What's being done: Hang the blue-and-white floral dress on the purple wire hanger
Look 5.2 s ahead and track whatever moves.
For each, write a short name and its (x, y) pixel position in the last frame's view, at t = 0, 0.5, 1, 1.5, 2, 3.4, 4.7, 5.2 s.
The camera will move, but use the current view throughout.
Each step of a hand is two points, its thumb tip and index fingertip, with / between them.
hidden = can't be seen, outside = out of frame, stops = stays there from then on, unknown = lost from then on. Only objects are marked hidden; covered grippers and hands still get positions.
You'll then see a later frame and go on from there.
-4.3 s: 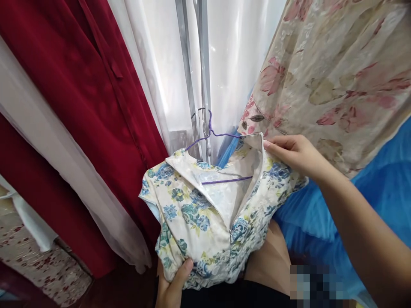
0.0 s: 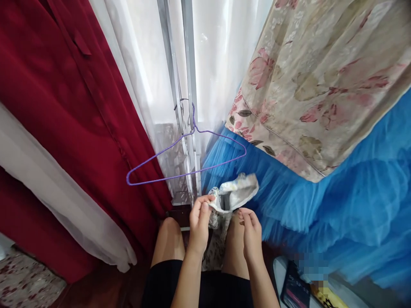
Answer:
blue-and-white floral dress: (226, 204) (215, 259) (194, 205) (184, 197) (175, 207) (198, 194) hidden hidden
left hand: (207, 203)/(212, 202) (210, 243)/(216, 233) (155, 201)/(153, 201) (142, 179)/(142, 178) (130, 175)/(129, 176) (142, 158)/(145, 160) unknown
right hand: (243, 208)/(239, 210) (214, 248)/(210, 242) (218, 173)/(211, 164) (212, 170)/(209, 170) (207, 173)/(207, 177) (252, 153)/(239, 157) unknown

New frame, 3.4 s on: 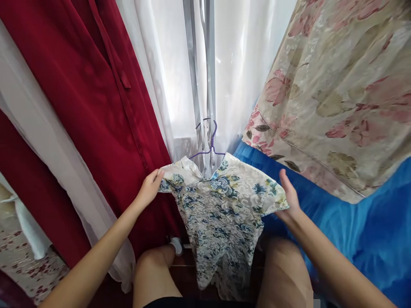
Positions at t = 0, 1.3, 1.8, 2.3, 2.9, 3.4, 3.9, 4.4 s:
blue-and-white floral dress: (220, 210) hidden hidden (199, 221) (204, 209) (205, 210) (204, 212) (210, 208)
purple wire hanger: (212, 154) hidden hidden (199, 165) stops

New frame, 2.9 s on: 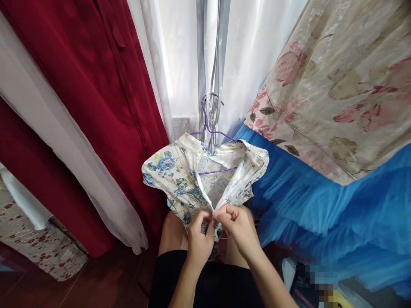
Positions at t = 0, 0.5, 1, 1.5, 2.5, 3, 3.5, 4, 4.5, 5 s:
blue-and-white floral dress: (204, 187) (206, 187) (207, 188) (210, 187) (245, 229) (223, 194) (209, 186) (209, 187) (208, 194) (156, 243)
purple wire hanger: (209, 141) (209, 141) (209, 141) (209, 141) (209, 141) (209, 141) (209, 141) (206, 136) (171, 139) (171, 181)
left hand: (214, 219)/(215, 221) (210, 210)/(209, 214) (207, 147)/(207, 151) (156, 174)/(154, 174) (229, 246)/(219, 252) (202, 196)/(199, 205) (157, 170)/(155, 165) (172, 136)/(169, 131) (164, 128)/(160, 145) (218, 149)/(216, 160)
right hand: (213, 210)/(223, 223) (209, 146)/(215, 158) (210, 163)/(215, 168) (208, 192)/(213, 199) (264, 214)/(274, 224) (231, 145)/(233, 145) (235, 147)/(235, 148) (244, 153)/(240, 153) (257, 132)/(228, 153) (236, 177)/(234, 191)

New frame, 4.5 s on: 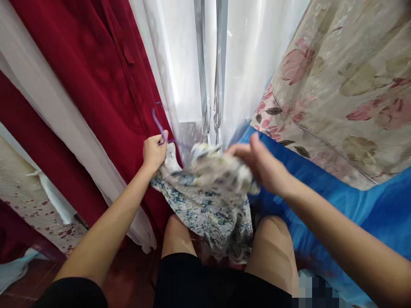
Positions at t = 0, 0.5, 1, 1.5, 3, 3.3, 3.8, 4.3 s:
blue-and-white floral dress: (209, 197) (158, 241) (223, 203) (225, 203) (215, 184) (218, 190) (218, 177) (239, 197)
purple wire hanger: (173, 144) (168, 184) (231, 129) (219, 146) stops
left hand: (168, 134)/(165, 149) (217, 153)/(216, 163) (168, 174)/(182, 172) (194, 213)/(192, 209) (222, 209)/(227, 202) (221, 151)/(225, 152) (162, 137)/(166, 144) (196, 197)/(198, 197)
right hand: (251, 136)/(226, 157) (238, 180)/(236, 195) (297, 149)/(292, 155) unknown

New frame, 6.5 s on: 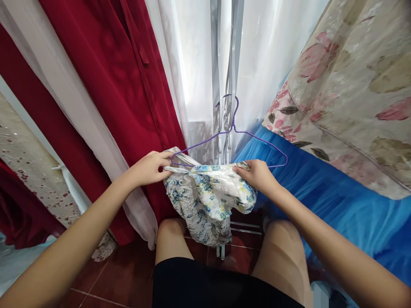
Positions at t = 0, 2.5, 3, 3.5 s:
purple wire hanger: (231, 145) hidden hidden (215, 147)

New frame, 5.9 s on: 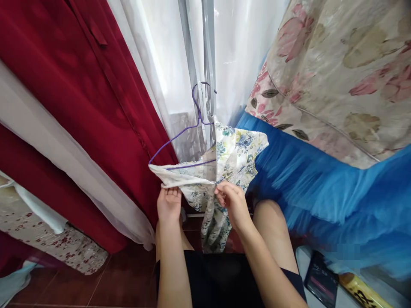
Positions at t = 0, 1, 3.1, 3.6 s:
blue-and-white floral dress: (222, 175) (265, 243) (208, 187) (143, 245)
purple wire hanger: (198, 139) (198, 139) (147, 119) (155, 178)
left hand: (165, 186)/(166, 184) (252, 241)/(244, 248) (150, 123)/(150, 143) (206, 137)/(207, 155)
right hand: (218, 186)/(216, 193) (267, 222)/(269, 227) unknown

